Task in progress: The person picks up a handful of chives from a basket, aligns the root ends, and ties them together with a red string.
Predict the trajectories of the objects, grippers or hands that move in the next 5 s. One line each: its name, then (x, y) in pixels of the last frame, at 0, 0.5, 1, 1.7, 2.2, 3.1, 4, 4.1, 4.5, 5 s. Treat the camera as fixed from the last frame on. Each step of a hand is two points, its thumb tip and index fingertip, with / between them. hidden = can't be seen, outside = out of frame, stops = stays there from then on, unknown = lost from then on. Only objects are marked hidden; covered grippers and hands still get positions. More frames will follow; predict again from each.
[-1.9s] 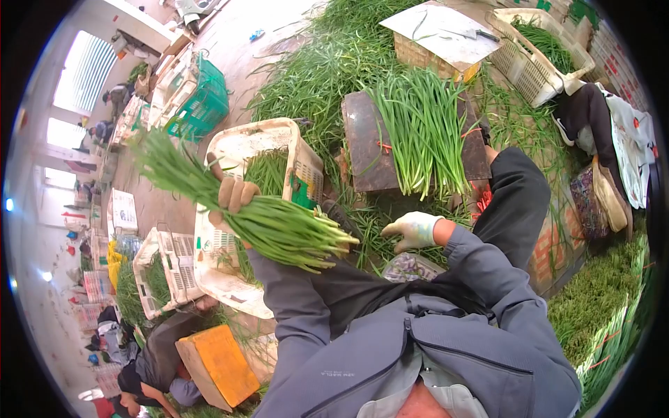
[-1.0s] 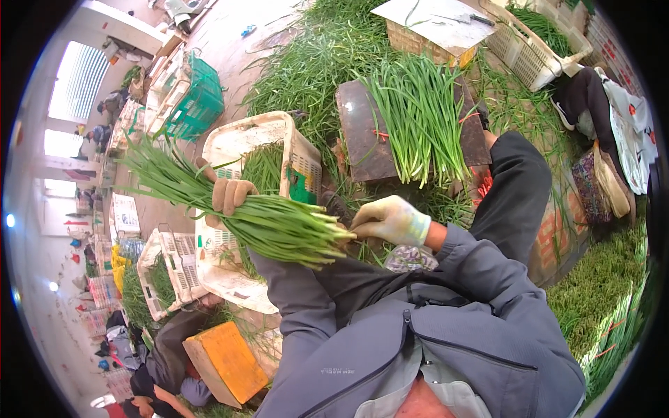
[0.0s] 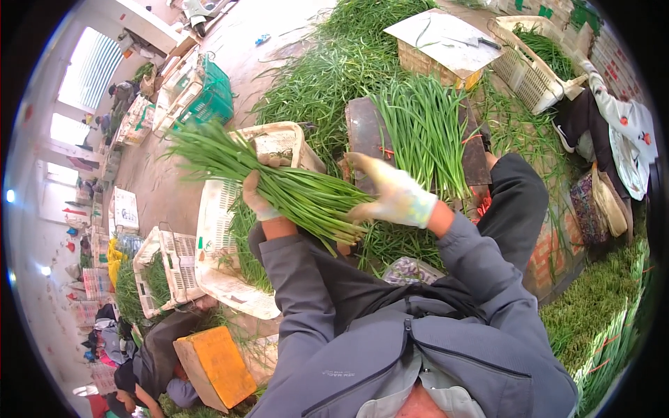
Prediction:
thick bunch of green chives: (274, 185) (315, 176) (312, 175) (309, 171) (307, 181) (303, 186) (310, 193) (309, 192) (314, 184) (323, 182)
left hand: (254, 172)/(258, 154) (281, 167)/(310, 126) (289, 164)/(302, 142) (294, 165)/(304, 149) (280, 171)/(286, 161) (259, 179)/(266, 169) (279, 180)/(293, 160) (280, 178)/(296, 160) (293, 169)/(307, 141) (303, 166)/(319, 135)
right hand: (354, 211)/(353, 154) (351, 184)/(341, 188) (369, 196)/(351, 185) (378, 194)/(378, 183) (438, 151)/(429, 137) (435, 255)/(422, 241) (379, 180)/(373, 165) (354, 187)/(346, 168) (408, 161)/(401, 164) (364, 186)/(363, 183)

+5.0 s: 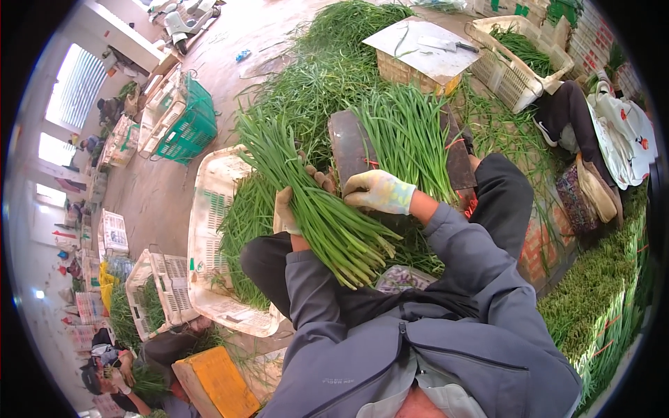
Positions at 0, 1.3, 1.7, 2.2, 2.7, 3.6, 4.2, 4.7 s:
thick bunch of green chives: (308, 201) (306, 200) (303, 201) (306, 198) (374, 175) (320, 199) (290, 181) (259, 167)
left hand: (288, 187)/(301, 155) (287, 191)/(306, 156) (281, 192)/(297, 164) (290, 183)/(302, 165) (293, 176)/(280, 170) (300, 179)/(304, 160) (260, 160)/(264, 153) (240, 153)/(246, 151)
right hand: (349, 202)/(348, 198) (355, 201)/(351, 199) (403, 236)/(401, 233) (355, 226)/(357, 175) (382, 185)/(370, 181) (373, 201)/(372, 191) (410, 252)/(397, 239) (338, 211)/(332, 199)

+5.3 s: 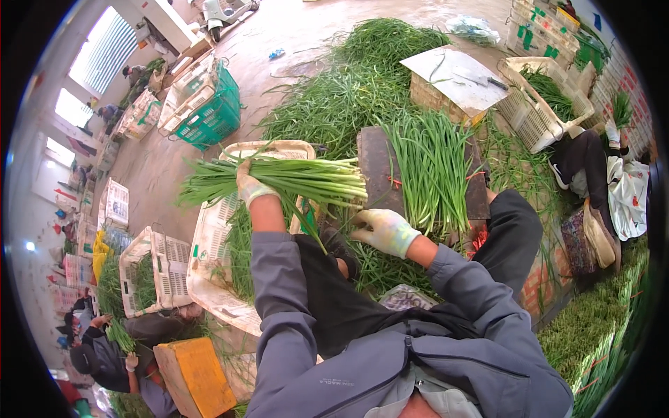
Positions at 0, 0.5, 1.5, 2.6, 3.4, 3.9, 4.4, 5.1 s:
thick bunch of green chives: (280, 176) (287, 177) (291, 182) (285, 183) (293, 186) (285, 188) (286, 195) (391, 192)
left hand: (247, 158)/(254, 151) (249, 163)/(257, 155) (255, 160)/(263, 156) (247, 163)/(252, 157) (263, 162)/(271, 158) (248, 166)/(255, 161) (235, 174)/(243, 150) (375, 168)/(389, 151)
right hand: (355, 235)/(357, 223) (316, 219)/(317, 217) (375, 218)/(375, 214) (364, 205)/(365, 199) (362, 200)/(353, 191) (389, 229)/(388, 221) (411, 197)/(405, 181) (434, 223)/(410, 211)

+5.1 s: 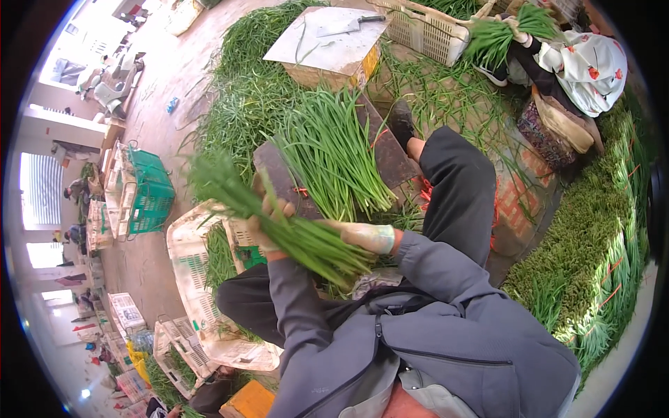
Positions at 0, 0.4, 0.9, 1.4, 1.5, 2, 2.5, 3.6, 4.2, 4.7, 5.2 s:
thick bunch of green chives: (280, 225) (321, 158) (329, 155) hidden hidden hidden hidden hidden hidden hidden hidden
large pile of aligned chives: (332, 152) (332, 152) (334, 158) (324, 138) (319, 141) (328, 144) stops
slimmer bunch of green chives: hidden hidden hidden hidden hidden hidden hidden (268, 300) (259, 308) (233, 315) (185, 330)
left hand: (253, 214)/(261, 185) (311, 144)/(296, 139) (332, 196)/(310, 206) (343, 170)/(311, 180) (343, 170)/(311, 179) (212, 309)/(213, 309) (266, 304)/(269, 308) (287, 321)/(284, 321) (281, 335)/(283, 332) (247, 344)/(243, 336) (218, 344)/(207, 333)
right hand: (335, 233)/(314, 225) (347, 190)/(361, 159) (362, 179)/(386, 154) (347, 184)/(351, 163) (344, 183)/(346, 161) (372, 146)/(381, 126) (342, 149)/(339, 128) (326, 194)/(314, 178) (317, 209)/(306, 200) (313, 216)/(300, 208) (234, 331)/(218, 298)

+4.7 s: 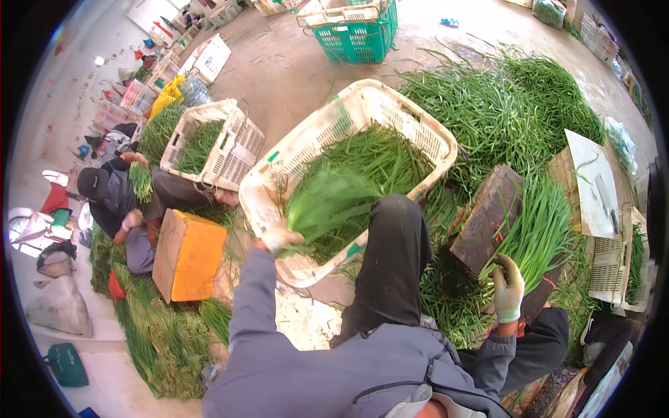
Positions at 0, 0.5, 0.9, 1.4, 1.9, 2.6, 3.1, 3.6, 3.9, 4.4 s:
slimmer bunch of green chives: (322, 204) (296, 170) (465, 155) (516, 192) (554, 241) (484, 216) (444, 188) (421, 155) (444, 158) (417, 153)
left hand: (301, 239)/(304, 227) (322, 238)/(320, 210) (443, 269)/(438, 217) (410, 271)/(422, 275) (425, 249)/(438, 248) (470, 239)/(494, 229) (475, 162)/(485, 157) (443, 132)/(447, 139) (461, 146)/(463, 158) (416, 114)/(420, 119)
right hand: (495, 270)/(499, 254) (376, 267)/(392, 215) (434, 211)/(434, 197) (505, 227)/(493, 219) (539, 272)/(536, 251) (483, 299)/(473, 262) (456, 293)/(448, 279) (445, 312)/(451, 302) (457, 240)/(476, 217) (461, 295)/(470, 280)

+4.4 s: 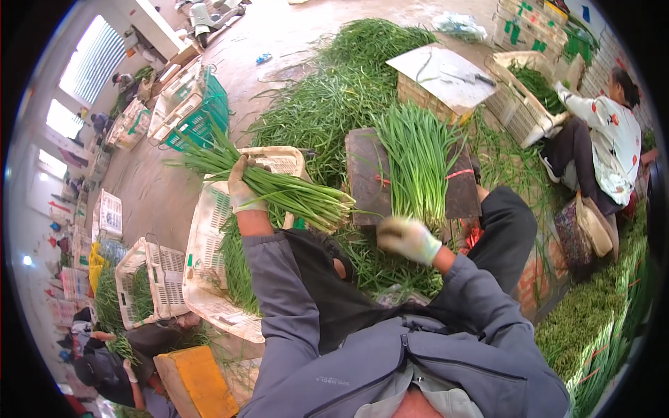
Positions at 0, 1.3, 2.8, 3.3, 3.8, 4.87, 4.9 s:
slimmer bunch of green chives: (270, 183) (284, 179) (287, 189) (284, 186) (275, 186) (285, 187) (285, 188)
left hand: (237, 160)/(243, 160) (282, 158)/(282, 159) (249, 162)/(253, 160) (234, 169)/(237, 165) (220, 176)/(222, 169) (235, 173)/(238, 165) (235, 173)/(238, 166)
right hand: (381, 248)/(379, 232) (353, 216)/(350, 215) (356, 219)/(358, 208) (339, 205)/(330, 198) (377, 198)/(368, 195) (340, 199)/(334, 192) (342, 200)/(336, 195)

